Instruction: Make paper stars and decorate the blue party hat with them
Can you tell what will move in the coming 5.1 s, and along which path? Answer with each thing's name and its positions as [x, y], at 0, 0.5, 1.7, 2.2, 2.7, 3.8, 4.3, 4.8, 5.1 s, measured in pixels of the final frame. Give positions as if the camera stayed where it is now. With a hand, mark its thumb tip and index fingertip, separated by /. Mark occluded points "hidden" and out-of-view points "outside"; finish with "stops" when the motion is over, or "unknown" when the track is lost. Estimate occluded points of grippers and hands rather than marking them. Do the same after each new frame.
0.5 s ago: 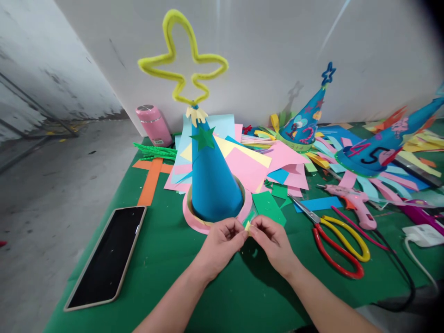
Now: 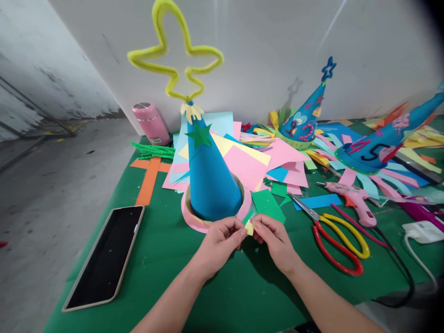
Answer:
left hand: [250, 229]/[245, 240] [245, 224]/[246, 241] [245, 234]/[243, 247] [247, 239]/[249, 250] [250, 235]/[252, 246] [249, 228]/[245, 243] [245, 230]/[249, 235] [250, 231]/[250, 236] [249, 226]/[243, 238]
right hand: [253, 222]/[255, 235] [252, 221]/[257, 235] [254, 241]/[246, 239] [251, 237]/[250, 239] [255, 231]/[253, 230] [250, 227]/[253, 237] [261, 214]/[254, 228] [253, 220]/[259, 233] [250, 219]/[254, 233]

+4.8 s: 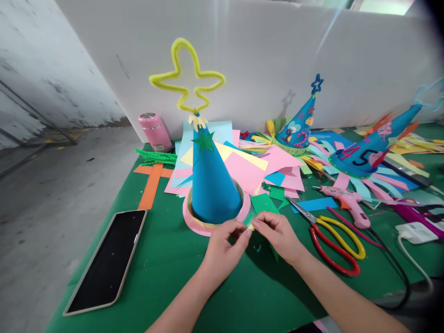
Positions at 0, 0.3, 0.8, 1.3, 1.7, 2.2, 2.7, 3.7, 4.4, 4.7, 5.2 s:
left hand: [250, 231]/[250, 236] [248, 226]/[244, 238] [248, 230]/[242, 241] [247, 225]/[247, 238] [249, 228]/[245, 240] [251, 229]/[244, 241] [244, 224]/[246, 234] [247, 227]/[245, 240] [254, 229]/[249, 246] [248, 225]/[246, 239] [247, 224]/[244, 237]

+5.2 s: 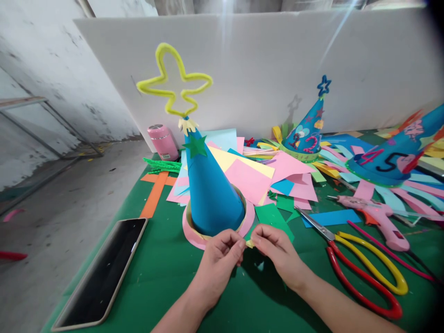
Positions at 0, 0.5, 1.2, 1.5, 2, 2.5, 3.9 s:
small yellow paper star: [250, 243] [247, 245] [249, 241] [248, 242] [251, 239] [272, 230] [267, 244]
scissors with red and yellow handles: [346, 255] [346, 255] [346, 255] [346, 255] [346, 255] [349, 256] [304, 235]
left hand: [247, 239]/[244, 255] [247, 241]/[243, 256] [247, 240]/[246, 250] [247, 239]/[244, 251] [247, 237]/[243, 249] [269, 230]/[265, 240] [264, 239]/[261, 251]
right hand: [252, 235]/[258, 250] [250, 239]/[257, 252] [253, 238]/[254, 249] [252, 236]/[252, 245] [361, 250]/[358, 239] [368, 261]/[362, 254] [271, 239]/[280, 229]

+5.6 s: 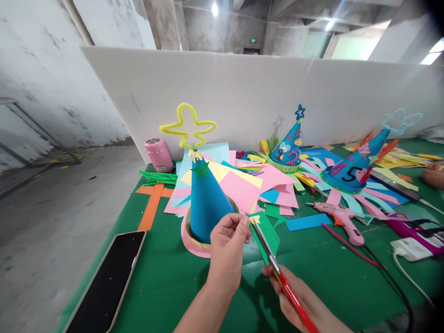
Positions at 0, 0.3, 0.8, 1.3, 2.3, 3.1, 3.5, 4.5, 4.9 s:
small yellow paper star: [254, 220] [254, 220] [256, 220] [257, 220] [259, 221] [260, 223] stops
left hand: [247, 217]/[249, 225] [250, 218]/[251, 228] [252, 219]/[254, 228] [254, 219]/[256, 228] [257, 219]/[255, 229] [258, 219]/[255, 230] [257, 220]/[254, 231] [258, 221]/[255, 233] [260, 221]/[256, 234]
right hand: [274, 295]/[264, 272] [263, 268]/[258, 271] [264, 259]/[259, 266] [260, 267]/[257, 264] [272, 273]/[263, 276] [269, 270]/[269, 281] [271, 272]/[273, 285] [272, 274]/[278, 289] [271, 276]/[279, 291]

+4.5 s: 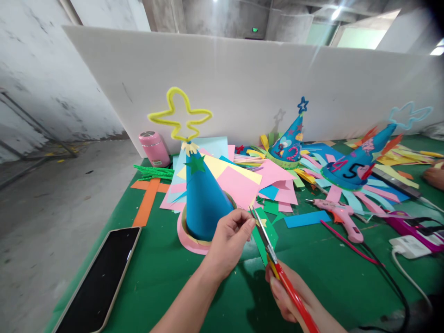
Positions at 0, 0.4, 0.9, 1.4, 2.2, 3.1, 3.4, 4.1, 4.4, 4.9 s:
small yellow paper star: [259, 222] [260, 223] [259, 225] [260, 239] [245, 234] [249, 238] [247, 238] [248, 238] [249, 240] [247, 242]
scissors with red and yellow handles: [278, 267] [279, 268] [284, 268] [310, 248] stops
left hand: [256, 219]/[253, 231] [258, 219]/[254, 232] [258, 220]/[255, 232] [260, 234]/[257, 244] [242, 232]/[242, 239] [247, 239]/[250, 246] [245, 235]/[247, 245] [248, 243]/[253, 244] [248, 245]/[255, 247] [247, 239]/[249, 245]
right hand: [269, 274]/[275, 288] [268, 276]/[276, 289] [272, 272]/[274, 285] [308, 256]/[312, 237] [249, 239]/[243, 234] [255, 241]/[249, 241] [253, 241]/[249, 243] [249, 237]/[252, 247] [249, 241]/[251, 249] [247, 246]/[250, 249]

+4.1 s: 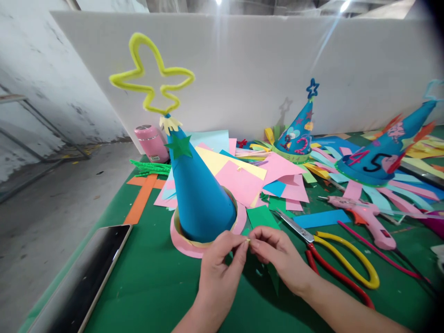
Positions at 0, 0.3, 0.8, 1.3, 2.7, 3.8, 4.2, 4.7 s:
left hand: [247, 246]/[254, 248] [247, 248]/[255, 252] [245, 241]/[249, 249] [245, 238]/[246, 249] [247, 240]/[249, 251] [242, 236]/[243, 249] stops
right hand: [249, 239]/[252, 251] [248, 244]/[251, 254] [245, 250]/[250, 254] [245, 249]/[251, 257] [250, 240]/[250, 245] [247, 243]/[249, 256] stops

